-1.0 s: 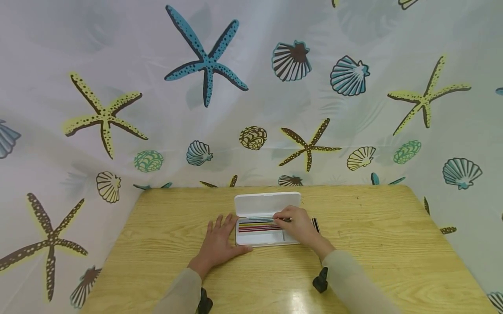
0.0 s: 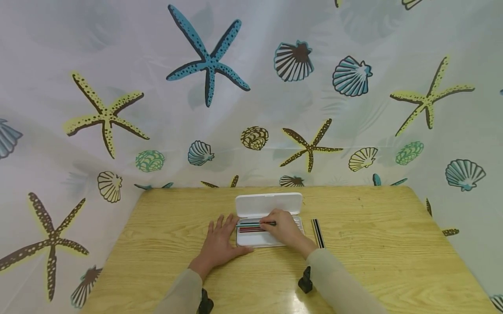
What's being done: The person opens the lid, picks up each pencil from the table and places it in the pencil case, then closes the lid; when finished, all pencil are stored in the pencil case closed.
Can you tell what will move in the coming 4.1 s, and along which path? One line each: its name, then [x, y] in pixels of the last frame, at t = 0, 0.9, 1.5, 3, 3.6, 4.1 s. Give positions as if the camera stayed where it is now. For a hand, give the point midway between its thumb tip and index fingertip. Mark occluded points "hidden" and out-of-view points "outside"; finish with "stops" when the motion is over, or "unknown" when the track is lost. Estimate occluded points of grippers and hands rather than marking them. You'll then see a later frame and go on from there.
black pencil: [321, 237] [321, 237] [321, 237] [321, 237] [328, 252] [329, 250]
right hand: [247, 217] [249, 219] [263, 213] [302, 220] stops

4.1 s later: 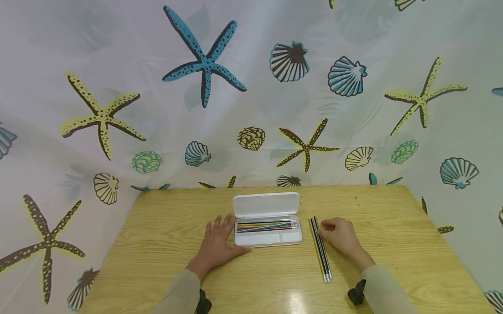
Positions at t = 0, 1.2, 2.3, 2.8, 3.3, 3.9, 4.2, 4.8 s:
black pencil: [323, 247] [334, 234] [307, 226] [285, 222] [272, 221] [266, 221] stops
right hand: [300, 220] [305, 216] [276, 216] [255, 216] [244, 216] [237, 215] stops

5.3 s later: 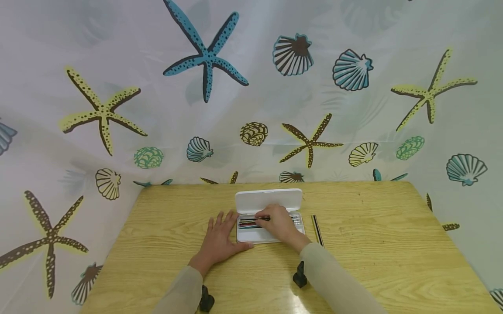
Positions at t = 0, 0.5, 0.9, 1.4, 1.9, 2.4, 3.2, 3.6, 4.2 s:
black pencil: [319, 235] [319, 235] [319, 235] [319, 235] [319, 235] [319, 235] [330, 248] [334, 245] [340, 233]
right hand: [242, 213] [251, 211] [265, 210] [282, 210] [293, 213] [299, 216] [302, 220] [303, 218] [306, 216]

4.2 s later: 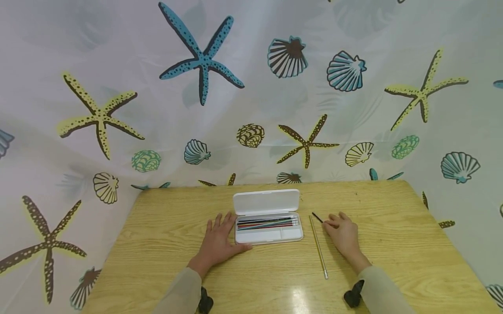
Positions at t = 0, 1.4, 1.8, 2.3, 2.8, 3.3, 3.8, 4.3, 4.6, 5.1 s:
black pencil: [332, 230] [302, 218] [287, 219] [273, 219] [267, 220] [267, 221] [267, 225] stops
right hand: [304, 216] [272, 209] [257, 211] [245, 213] [240, 214] [238, 214] [240, 213] [246, 212] [258, 210] [274, 209]

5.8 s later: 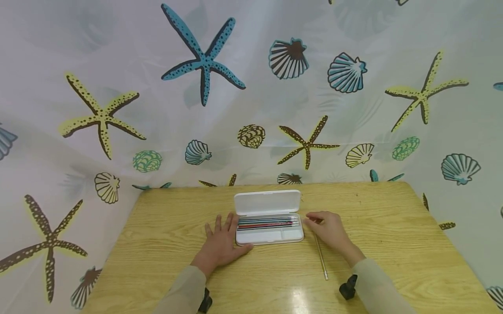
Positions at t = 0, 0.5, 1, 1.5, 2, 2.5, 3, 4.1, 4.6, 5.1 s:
yellow pencil: [318, 248] [318, 248] [318, 247] [319, 246] [325, 237] [326, 230] [319, 225] [294, 224] [276, 221] [267, 222]
right hand: [287, 212] [293, 216] [294, 219] [294, 221] [296, 219] [298, 213] [289, 210] [261, 214] [247, 214] [240, 216]

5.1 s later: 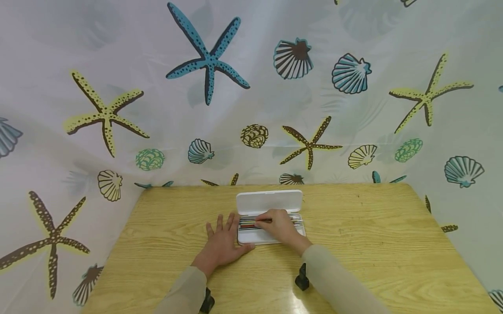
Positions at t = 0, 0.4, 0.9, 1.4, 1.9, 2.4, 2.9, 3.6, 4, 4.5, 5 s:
right hand: [242, 215] [240, 215] [241, 214] [241, 214] [244, 210] [246, 201] [247, 190] [248, 187] [248, 187] [251, 190] [252, 201]

